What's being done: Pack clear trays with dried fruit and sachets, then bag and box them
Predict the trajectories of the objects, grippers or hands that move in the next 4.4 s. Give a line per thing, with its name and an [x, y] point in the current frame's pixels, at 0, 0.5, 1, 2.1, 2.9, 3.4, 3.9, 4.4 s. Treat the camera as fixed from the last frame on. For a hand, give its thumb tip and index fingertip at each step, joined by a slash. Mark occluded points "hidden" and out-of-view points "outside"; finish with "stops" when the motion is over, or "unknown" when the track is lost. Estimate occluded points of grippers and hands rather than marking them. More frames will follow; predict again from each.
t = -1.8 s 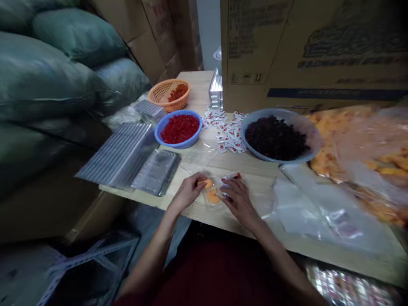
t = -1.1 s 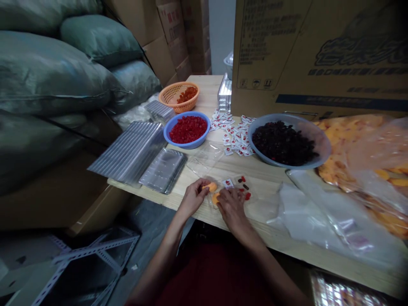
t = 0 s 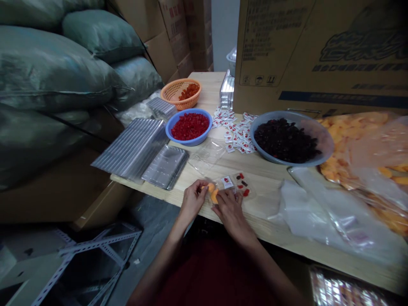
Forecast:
orange dried mango slice: [211, 187] [212, 194] [213, 197] hidden [220, 180] stops
left hand: [208, 186]/[209, 186] [207, 190]/[212, 190] [211, 191]/[212, 195] [223, 205]/[226, 187] [211, 173]/[214, 163] [205, 172]/[205, 171] [206, 170]/[207, 172] [172, 168]/[171, 172]
right hand: [217, 205]/[214, 198] [220, 204]/[213, 205] [218, 205]/[213, 202] [240, 203]/[240, 190] [277, 195]/[269, 187] [361, 235]/[359, 228] [318, 227]/[314, 221] [307, 224]/[304, 215]

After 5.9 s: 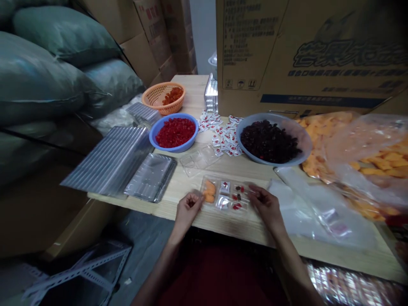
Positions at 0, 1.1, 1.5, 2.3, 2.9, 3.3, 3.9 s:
clear compartment tray with fruit and sachets: [224, 196] [228, 210] [230, 204] [212, 194] [228, 194] [237, 208] [247, 227]
clear plastic tray lid: [224, 197] [228, 209] [230, 204] [212, 194] [229, 194] [238, 208] [248, 227]
clear plastic bag: hidden hidden hidden [262, 207] [269, 204] [271, 206] [277, 215]
orange dried mango slice: [210, 187] [212, 203] [214, 199] [198, 197] [215, 196] [222, 210] [229, 228]
left hand: [204, 197]/[199, 203] [213, 203]/[205, 200] [212, 201]/[211, 192] [202, 203]/[199, 198] [217, 201]/[216, 193] [230, 215]/[225, 208] [238, 231]/[231, 224]
right hand: [249, 193]/[250, 187] [244, 201]/[245, 192] [252, 200]/[246, 192] [264, 226]/[265, 217] [265, 212]/[271, 222] [271, 216]/[270, 221] [266, 213]/[265, 217]

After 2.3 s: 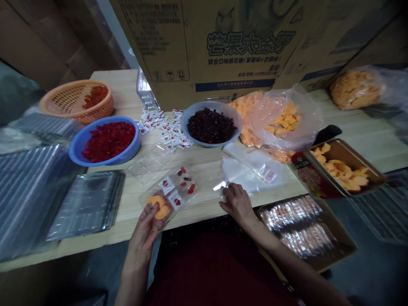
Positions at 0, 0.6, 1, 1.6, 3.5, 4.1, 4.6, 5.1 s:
clear compartment tray with fruit and sachets: [171, 192] [187, 186] [198, 195] [209, 208] [213, 191] [215, 203] [220, 204] [215, 204]
clear plastic tray lid: [171, 192] [187, 186] [198, 195] [208, 207] [213, 191] [215, 203] [220, 203] [214, 204]
clear plastic bag: [220, 184] [227, 178] [230, 180] [235, 189] [236, 182] [244, 184] [246, 187] [248, 190]
orange dried mango slice: [156, 201] [172, 194] [181, 204] [190, 215] [198, 193] [199, 210] [205, 207] [197, 211]
left hand: [161, 206]/[157, 202] [177, 197]/[174, 190] [191, 205]/[187, 200] [199, 214]/[195, 212] [100, 206]/[101, 206] [152, 237]/[150, 218] [214, 211]/[208, 201] [206, 215]/[200, 204]
right hand: [225, 200]/[224, 192] [222, 188]/[228, 194] [226, 189]/[227, 193] [222, 189]/[223, 192] [224, 174]/[221, 175] [228, 167]/[227, 169] [227, 172]/[225, 174] [233, 173]/[235, 174]

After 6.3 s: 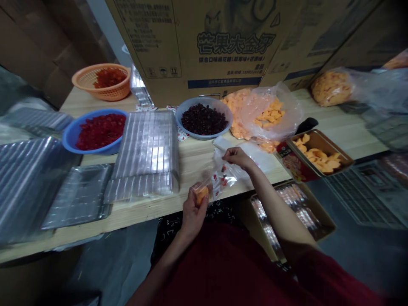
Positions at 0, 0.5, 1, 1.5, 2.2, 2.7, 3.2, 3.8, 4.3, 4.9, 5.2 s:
clear compartment tray with fruit and sachets: [214, 181] [212, 182] [211, 181] [206, 179] [208, 179] [181, 189] [180, 174] [194, 183] [199, 186] [201, 185] [200, 180]
clear plastic tray lid: [214, 181] [212, 182] [211, 181] [206, 179] [208, 179] [181, 189] [180, 174] [194, 183] [199, 186] [201, 185] [200, 180]
orange dried mango slice: [201, 193] [198, 188] [197, 186] [191, 184] [191, 186] [164, 201] [160, 188] [177, 195] [187, 196] [187, 196] [187, 192]
left hand: [207, 197]/[202, 186] [204, 191]/[200, 184] [204, 188]/[200, 183] [197, 184]/[193, 183] [197, 188]/[192, 181] [170, 204]/[165, 199] [169, 190]/[162, 187] [185, 197]/[178, 189] [193, 198]/[187, 194] [195, 196]/[189, 191] [194, 194]/[186, 187]
right hand: [222, 159]/[227, 160] [226, 159]/[226, 159] [222, 157]/[223, 159] [240, 154]/[241, 156] [226, 164]/[230, 167] [237, 163]/[239, 165] [364, 109]/[370, 110] [217, 168]/[219, 168] [218, 168]/[220, 167] [216, 167]/[217, 167] [217, 166]/[220, 166]

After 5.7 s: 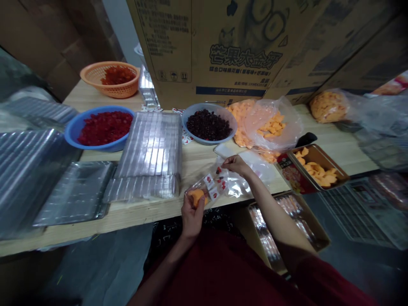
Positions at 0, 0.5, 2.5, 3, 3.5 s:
clear compartment tray with fruit and sachets: [210, 187] [210, 185] [226, 181] [232, 185] [228, 187]
clear plastic tray lid: [210, 187] [210, 185] [226, 181] [232, 185] [228, 187]
clear plastic bag: [235, 182] [232, 178] [243, 176] [248, 179] [243, 179]
right hand: [221, 166]/[225, 168] [223, 162]/[221, 162] [210, 203]/[213, 204] [215, 213]/[217, 209] [210, 225]/[208, 224]

